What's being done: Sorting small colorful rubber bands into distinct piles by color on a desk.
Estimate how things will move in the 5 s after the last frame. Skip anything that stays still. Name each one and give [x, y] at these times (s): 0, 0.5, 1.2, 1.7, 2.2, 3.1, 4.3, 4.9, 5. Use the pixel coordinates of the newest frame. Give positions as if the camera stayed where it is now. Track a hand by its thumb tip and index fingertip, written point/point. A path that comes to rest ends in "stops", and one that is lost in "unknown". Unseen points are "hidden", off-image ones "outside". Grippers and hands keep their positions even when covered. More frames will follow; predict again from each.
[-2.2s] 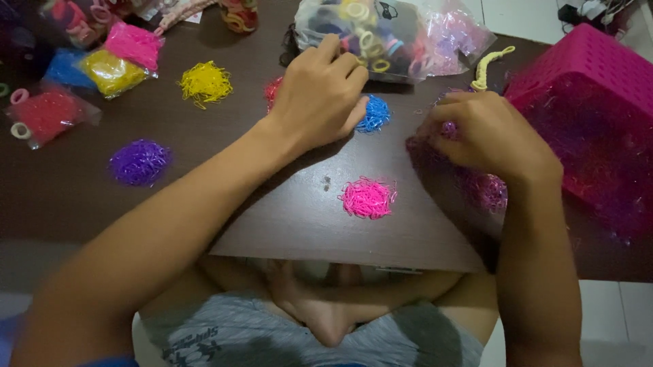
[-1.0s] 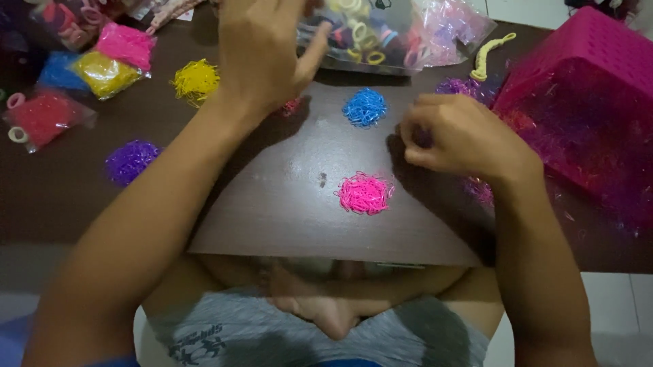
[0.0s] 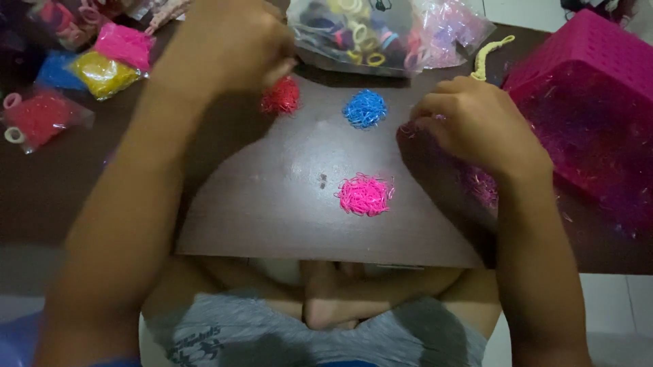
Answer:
left hand: [281, 58]/[284, 48] [283, 68]/[271, 57] [310, 52]/[291, 49] [309, 55]/[288, 53] [309, 58]/[289, 54] [310, 60]/[292, 56] [355, 99]/[348, 87] stops
right hand: [429, 122]/[421, 113] [430, 133]/[422, 125] [415, 169]/[421, 130] [472, 112]/[457, 103] [449, 117]/[448, 99] [438, 119]/[427, 111] [453, 122]/[446, 109] [422, 121]/[425, 116] [422, 118]/[425, 111]

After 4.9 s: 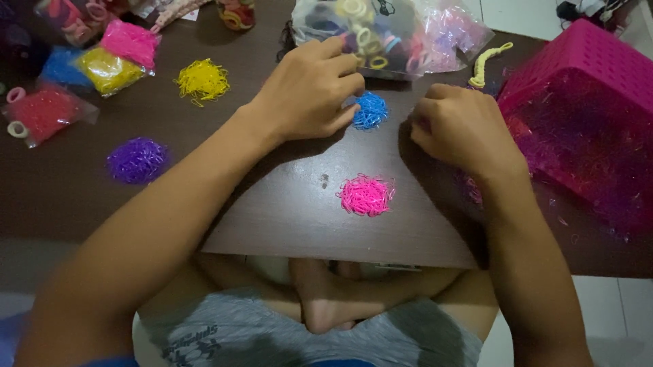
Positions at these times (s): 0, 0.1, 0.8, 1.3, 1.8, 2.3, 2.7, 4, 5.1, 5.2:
left hand: [355, 99]/[348, 89] [352, 101]/[348, 87] [351, 99]/[345, 87] [350, 100]/[347, 89] [351, 102]/[347, 91] [346, 97]/[342, 90] [331, 91]/[327, 87] [334, 94]/[331, 94] [380, 164]/[373, 145] [380, 169]/[373, 147]
right hand: [422, 124]/[425, 119] [423, 121]/[425, 114] [420, 120]/[422, 109] [413, 130]/[414, 120] [393, 99]/[397, 96] [409, 95]/[409, 92] [449, 98]/[437, 84] [419, 109]/[428, 104] stops

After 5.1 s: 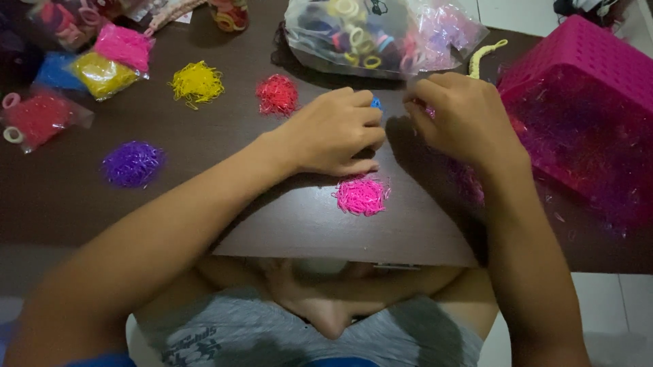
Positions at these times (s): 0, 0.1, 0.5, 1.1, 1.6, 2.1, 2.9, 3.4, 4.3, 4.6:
small purple rubber band: hidden hidden hidden [422, 134] [373, 112] [341, 114] [126, 155] hidden hidden hidden
left hand: [375, 162]/[367, 144] [375, 167]/[367, 145] [367, 135]/[356, 115] [365, 132]/[353, 116] [369, 119]/[363, 104] [338, 102]/[327, 105] [131, 157]/[113, 147] [320, 197]/[286, 140] [318, 209]/[292, 168] [315, 204]/[289, 157]
right hand: [411, 109]/[422, 104] [414, 107]/[422, 104] [451, 111]/[441, 106] [435, 136]/[434, 132] [373, 111]/[389, 118] [386, 101]/[394, 100] [438, 96]/[437, 98] [458, 210]/[493, 178] [442, 251]/[470, 242] [504, 231]/[510, 217]

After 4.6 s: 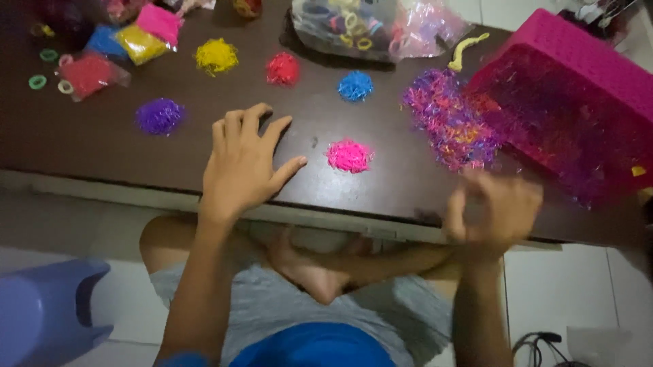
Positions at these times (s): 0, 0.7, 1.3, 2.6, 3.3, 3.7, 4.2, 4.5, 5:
small yellow rubber band: hidden hidden hidden [358, 65] [201, 47] [201, 47] hidden hidden hidden
left hand: [303, 159]/[283, 117] [331, 84]/[324, 66] [370, 86]/[368, 70] [358, 49]/[348, 57] [197, 32]/[186, 12] [199, 35]/[184, 19] outside [345, 36]/[353, 23] [359, 89]/[354, 81]
right hand: [468, 190]/[469, 173] [404, 104]/[396, 106] [392, 110]/[403, 101] [367, 79]/[374, 78] [358, 96]/[362, 79] [353, 99]/[362, 83] [418, 66]/[406, 63] [422, 98]/[404, 85] [413, 109]/[415, 109]

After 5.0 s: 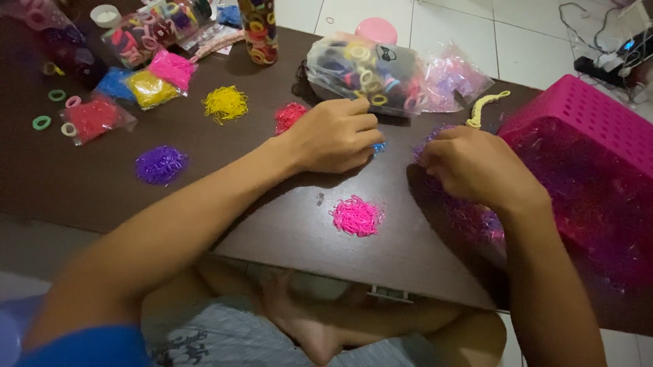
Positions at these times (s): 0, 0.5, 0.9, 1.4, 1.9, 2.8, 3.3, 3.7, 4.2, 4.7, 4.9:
left hand: [376, 146]/[371, 139] [371, 148]/[363, 142] [370, 149]/[366, 141] [368, 151]/[366, 141] [367, 146]/[365, 136] stops
right hand: [433, 168]/[435, 168] [432, 164]/[436, 151] [421, 166]/[427, 148] [433, 160]/[436, 158] [454, 145]/[454, 148] [429, 152]/[432, 153] [430, 165]/[437, 157] [426, 160]/[438, 156] [426, 163]/[439, 156] [429, 155]/[438, 152] [431, 152]/[439, 150]

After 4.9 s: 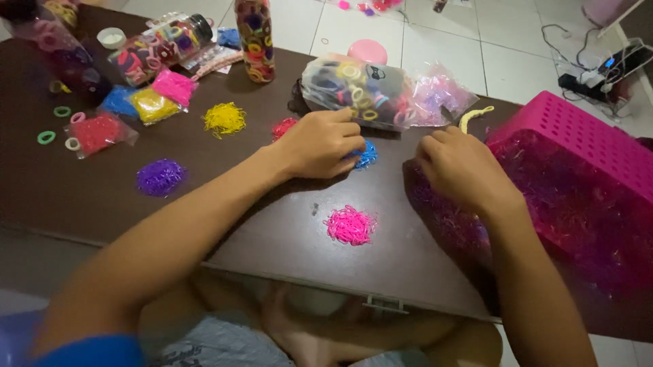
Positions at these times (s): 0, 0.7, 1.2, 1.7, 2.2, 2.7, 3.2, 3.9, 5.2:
left hand: [357, 156]/[355, 145] [352, 109]/[350, 103] [335, 90]/[334, 75] [336, 93]/[334, 83] [337, 97]/[335, 88] [337, 97]/[335, 88] [336, 99]/[335, 88] [340, 110]/[340, 103] [337, 97]/[340, 81]
right hand: [420, 161]/[427, 159] [449, 143]/[443, 132] [432, 178]/[425, 166] [440, 161]/[437, 155] [426, 164]/[429, 156] [436, 177]/[426, 171] [435, 175]/[431, 170] [420, 177]/[418, 169] [439, 188]/[422, 178]

